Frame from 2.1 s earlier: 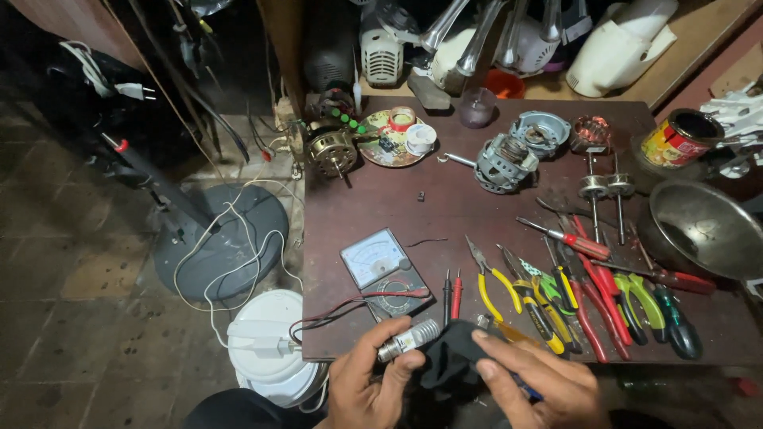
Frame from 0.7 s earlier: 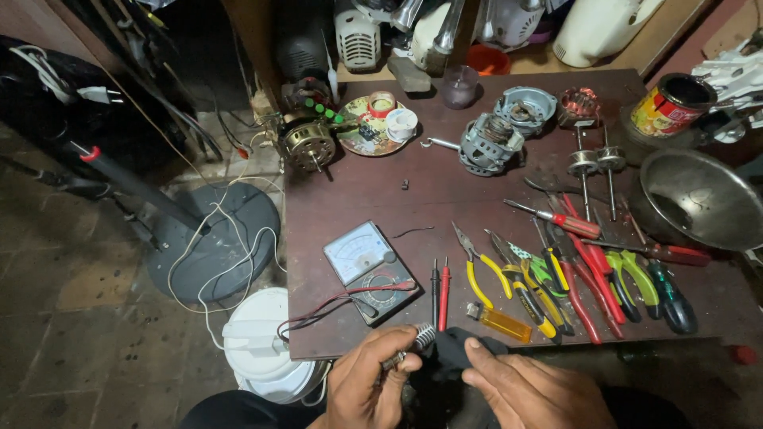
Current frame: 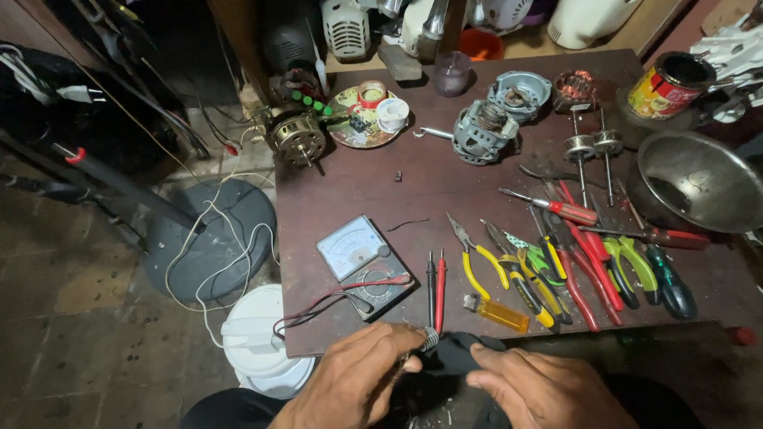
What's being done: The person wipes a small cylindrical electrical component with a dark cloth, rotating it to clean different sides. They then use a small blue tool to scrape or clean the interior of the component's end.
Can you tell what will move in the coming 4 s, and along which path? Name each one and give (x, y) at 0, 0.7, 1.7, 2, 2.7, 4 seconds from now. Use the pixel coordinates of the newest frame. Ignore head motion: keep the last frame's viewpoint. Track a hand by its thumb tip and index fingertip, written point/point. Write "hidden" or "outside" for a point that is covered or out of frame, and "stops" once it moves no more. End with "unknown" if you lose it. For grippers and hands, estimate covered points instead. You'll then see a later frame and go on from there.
small ribbed silver cylindrical bulb: (421, 341) (368, 310) (399, 331) (407, 342) (368, 308) (401, 345)
dark cloth: (457, 355) (443, 342) (446, 351) stops
blue utility knife: hidden (523, 377) hidden hidden (535, 407) (526, 390)
left hand: (413, 360)/(425, 339) (363, 316)/(376, 298) (393, 343)/(403, 319) (402, 359)/(410, 338) (365, 315)/(375, 297) (404, 357)/(410, 335)
right hand: (476, 382)/(477, 352) (486, 368)/(488, 339) (478, 405)/(463, 361) (475, 380)/(466, 356) (486, 379)/(479, 351) (482, 373)/(470, 352)

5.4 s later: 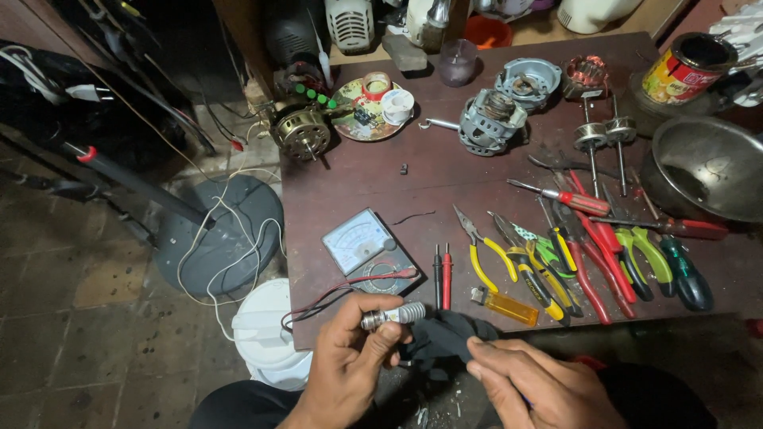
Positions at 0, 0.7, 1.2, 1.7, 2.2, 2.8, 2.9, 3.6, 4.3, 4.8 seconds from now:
small ribbed silver cylindrical bulb: (395, 316) (392, 316) (383, 306) (394, 313) (410, 330) (389, 317) (381, 310) (388, 311) (407, 327) (398, 319)
dark cloth: (448, 341) (472, 315) (451, 339) (448, 339) (447, 348) (457, 328) (449, 334) (445, 343) (447, 344) (443, 349)
blue utility knife: hidden (572, 356) (546, 395) hidden hidden (556, 371) (531, 369) hidden hidden hidden
left hand: (396, 325)/(402, 307) (391, 325)/(399, 309) (380, 311)/(392, 294) (392, 321)/(400, 302) (409, 339)/(415, 321) (389, 328)/(396, 310) (374, 316)/(386, 296) (388, 321)/(395, 299) (399, 335)/(411, 318) (398, 325)/(403, 311)
right hand: (481, 367)/(469, 348) (531, 337)/(516, 320) (496, 365)/(487, 342) (481, 364)/(469, 346) (478, 370)/(467, 354) (506, 354)/(499, 327) (505, 371)/(490, 327) (485, 378)/(478, 342) (481, 365)/(472, 348) (490, 369)/(482, 344)

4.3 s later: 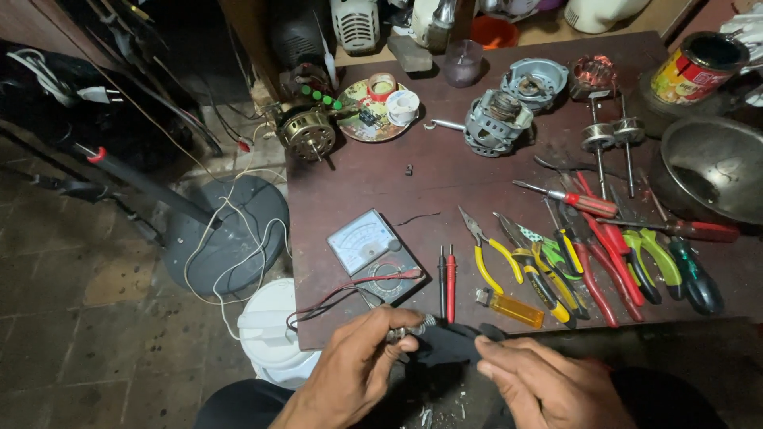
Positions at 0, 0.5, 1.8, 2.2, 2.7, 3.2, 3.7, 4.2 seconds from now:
small ribbed silver cylindrical bulb: (412, 329) (403, 320) (389, 314) (365, 313) (368, 325) (361, 302) (388, 321) (441, 366)
dark cloth: (453, 347) (449, 351) (450, 344) (422, 356) (407, 366) (394, 365) (403, 396) hidden
blue utility knife: hidden hidden (544, 373) (520, 363) (496, 361) (471, 356) (464, 371) hidden
left hand: (405, 336)/(416, 320) (403, 327)/(409, 312) (386, 323)/(394, 302) (366, 327)/(364, 302) (360, 342)/(369, 313) (349, 305)/(369, 292) (377, 327)/(396, 315) (437, 374)/(446, 355)
right hand: (487, 368)/(478, 350) (496, 372)/(488, 347) (509, 370)/(503, 339) (518, 371)/(506, 338) (497, 373)/(480, 311) (474, 359)/(448, 345) (422, 392)/(482, 373) (471, 419)/(492, 424)

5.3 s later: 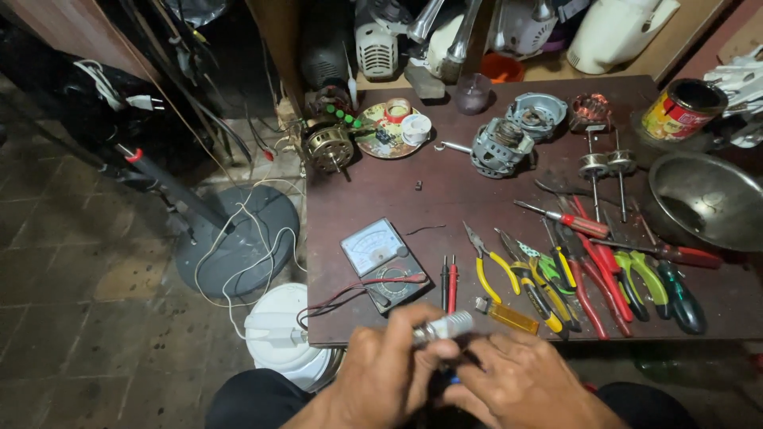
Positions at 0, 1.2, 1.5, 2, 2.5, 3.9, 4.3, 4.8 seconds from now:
small ribbed silver cylindrical bulb: (442, 328) (422, 286) (351, 277) (362, 276) (361, 278) (398, 274) (376, 271) (372, 267)
dark cloth: (439, 387) (453, 392) (429, 339) (408, 319) (405, 316) (411, 316) (413, 310) (405, 311)
blue utility knife: (454, 380) hidden hidden (467, 302) hidden hidden hidden hidden
left hand: (445, 347)/(435, 312) (417, 296)/(417, 282) (351, 294)/(347, 267) (358, 293)/(358, 269) (368, 294)/(359, 267) (394, 288)/(400, 274) (374, 276)/(380, 262) (371, 274)/(373, 258)
right hand: (438, 391)/(457, 363) (494, 373)/(475, 360) (471, 319)/(445, 277) (434, 296)/(421, 290) (439, 307)/(434, 276) (441, 322)/(439, 295) (455, 308)/(457, 289) (439, 313)/(438, 290)

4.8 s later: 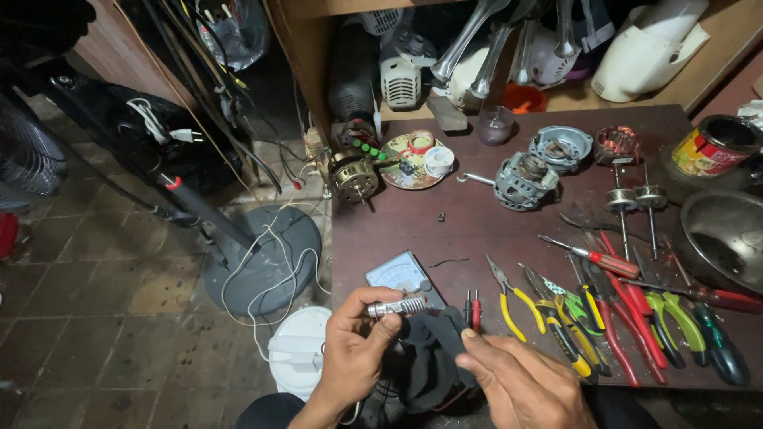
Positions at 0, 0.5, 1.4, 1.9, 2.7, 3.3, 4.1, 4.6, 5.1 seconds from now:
left hand: (397, 316)/(399, 298) (414, 326)/(416, 308) (390, 312)/(393, 296) (401, 322)/(405, 303) (394, 317)/(399, 305) (401, 321)/(403, 303) (409, 325)/(410, 306) (403, 320)/(403, 303) (408, 328)/(411, 311)

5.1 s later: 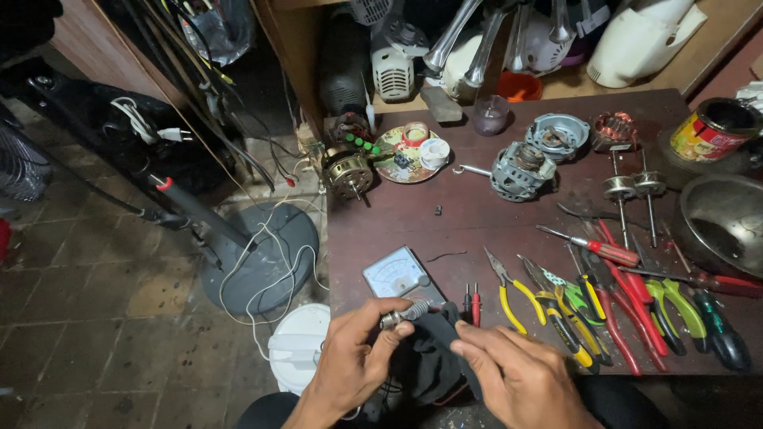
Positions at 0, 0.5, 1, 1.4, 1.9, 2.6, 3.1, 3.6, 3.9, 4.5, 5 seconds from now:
small ribbed silver cylindrical bulb: (405, 315) (386, 302) (388, 301) (396, 305) (411, 315) (391, 303) (403, 309) (402, 312) (393, 301) (399, 306) (400, 307)
dark cloth: (433, 355) (443, 346) (436, 351) (436, 350) (441, 352) (440, 351) (436, 350) (448, 343) (442, 351) stops
left hand: (406, 324)/(410, 307) (387, 310)/(389, 296) (385, 306)/(391, 292) (396, 312)/(399, 296) (408, 325)/(414, 312) (394, 309)/(395, 294) (405, 318)/(406, 300) (403, 320)/(408, 303) (394, 309)/(396, 294) (404, 315)/(403, 297) (404, 316)/(404, 296)
right hand: (461, 348)/(460, 329) (490, 334)/(490, 319) (470, 346)/(470, 334) (466, 348)/(463, 330) (469, 343)/(467, 327) (473, 350)/(469, 334) (467, 345)/(464, 331) (494, 335)/(493, 317) (470, 346)/(468, 329) stops

